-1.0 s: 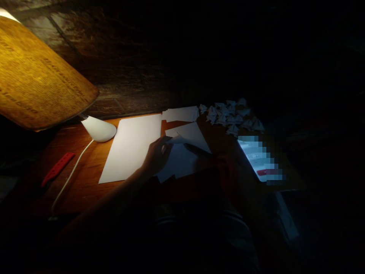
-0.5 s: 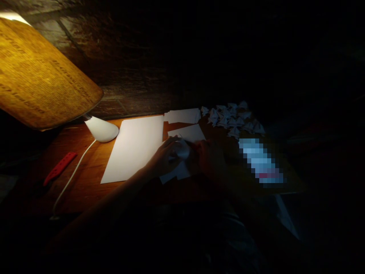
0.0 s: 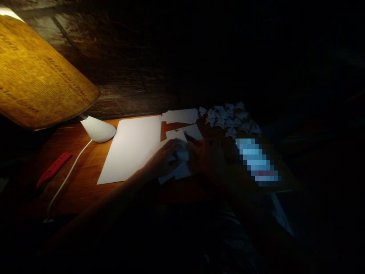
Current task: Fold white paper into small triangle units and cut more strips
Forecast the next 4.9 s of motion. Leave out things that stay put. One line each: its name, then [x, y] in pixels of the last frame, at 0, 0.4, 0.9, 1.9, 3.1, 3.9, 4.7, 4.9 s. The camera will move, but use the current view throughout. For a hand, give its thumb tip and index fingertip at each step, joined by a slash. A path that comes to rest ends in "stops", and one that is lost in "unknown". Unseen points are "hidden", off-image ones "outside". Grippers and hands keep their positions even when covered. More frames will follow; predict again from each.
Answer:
red-handled knife: [200, 139] [201, 132] [217, 126] [186, 116] stops
white paper sheet: [175, 164] [174, 162] [174, 158] [174, 158] [174, 160] [179, 130] [175, 134] [178, 137]
narrow white paper strip: [181, 143] [175, 139] [188, 112] [179, 114] stops
left hand: [180, 160]/[183, 149] [165, 147]/[172, 146] [182, 121]/[183, 116] [177, 155]/[180, 139] [175, 137]/[170, 138] [162, 121]/[156, 129] [166, 127]/[169, 129] [164, 124]/[172, 131]

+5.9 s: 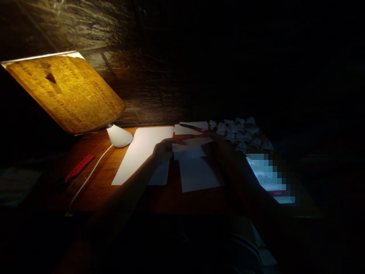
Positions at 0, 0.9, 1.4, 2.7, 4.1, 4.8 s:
white paper sheet: [190, 146] [191, 139] [192, 146] [183, 150] stops
left hand: [178, 143]/[180, 144] [184, 142]/[177, 136] [172, 133]/[179, 134] [187, 146]/[183, 144] stops

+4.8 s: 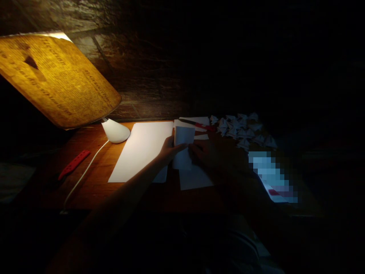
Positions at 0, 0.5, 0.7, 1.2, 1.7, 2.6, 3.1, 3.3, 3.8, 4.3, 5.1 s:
white paper sheet: [184, 148] [185, 151] [185, 156] [185, 161] [185, 161] [188, 157] [186, 153] [184, 149] [184, 149] [187, 145] [186, 148]
left hand: [189, 145]/[186, 140] [191, 149]/[189, 142] [186, 141]/[185, 142] [187, 141]/[179, 147] [188, 141]/[179, 147] [190, 146]/[186, 148] [188, 144]/[184, 147] [186, 140]/[180, 145] [186, 138]/[179, 145] [186, 138]/[180, 146] [184, 135]/[178, 146]
right hand: [187, 145]/[189, 153] [191, 140]/[195, 149] [190, 142]/[194, 150] [189, 142]/[193, 150] [190, 141]/[194, 151] [194, 139]/[200, 149] [190, 140]/[195, 148] stops

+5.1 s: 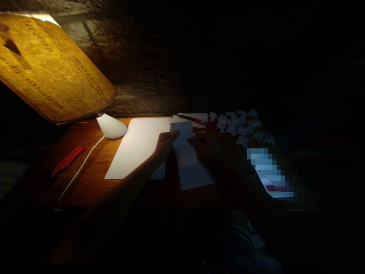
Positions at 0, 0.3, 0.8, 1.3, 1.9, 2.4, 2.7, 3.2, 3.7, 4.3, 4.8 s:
white paper sheet: [184, 145] [183, 146] [182, 148] [182, 148] [183, 145] [186, 141] [186, 139] [184, 136] [180, 132] [181, 131] [184, 127]
left hand: [182, 131]/[176, 142] [180, 129]/[174, 142] [176, 126]/[169, 140] [173, 123]/[170, 139] [178, 126]/[171, 142] [182, 130]/[176, 143] [185, 133]/[179, 143] [186, 137]/[181, 143] [182, 133]/[176, 141] [183, 133]/[178, 141] [187, 135]/[180, 147]

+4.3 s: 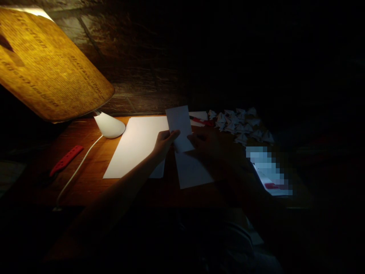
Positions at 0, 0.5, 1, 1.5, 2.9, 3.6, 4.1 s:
white paper sheet: [180, 129] [183, 126] [188, 122] [190, 120] [186, 134] [182, 131] [186, 126]
left hand: [182, 131]/[177, 140] [186, 134]/[179, 146] [189, 134]/[182, 146] [191, 135]/[182, 146] [183, 132]/[174, 143] [182, 131]/[177, 140] [182, 131]/[175, 140]
right hand: [187, 137]/[190, 144] [188, 133]/[197, 142] [194, 129]/[200, 140] [195, 127]/[200, 138] [185, 135]/[193, 142] [189, 137]/[192, 143] [190, 133]/[195, 142]

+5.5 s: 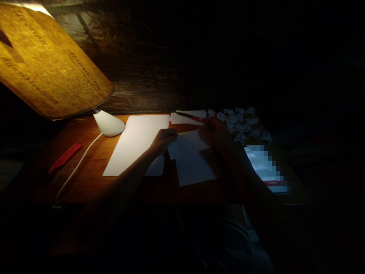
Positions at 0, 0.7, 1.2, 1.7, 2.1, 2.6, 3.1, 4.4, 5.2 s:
white paper sheet: [187, 145] [192, 150] [191, 152] [189, 154] [189, 155] [188, 155] [189, 155] stops
left hand: [178, 138]/[174, 142] [183, 145]/[189, 140] [181, 141]/[190, 140] [184, 146]/[191, 141] [185, 150]/[191, 141] [188, 156]/[192, 140] [188, 157]/[193, 140] [185, 154]/[195, 146] [184, 153]/[195, 146]
right hand: [199, 128]/[200, 122] [197, 143]/[199, 143] [196, 146]/[201, 151] [196, 148]/[197, 148] [193, 152]/[196, 150] [193, 153]/[197, 151] [193, 154]/[197, 150] [189, 192]/[187, 162] [190, 191]/[187, 164]

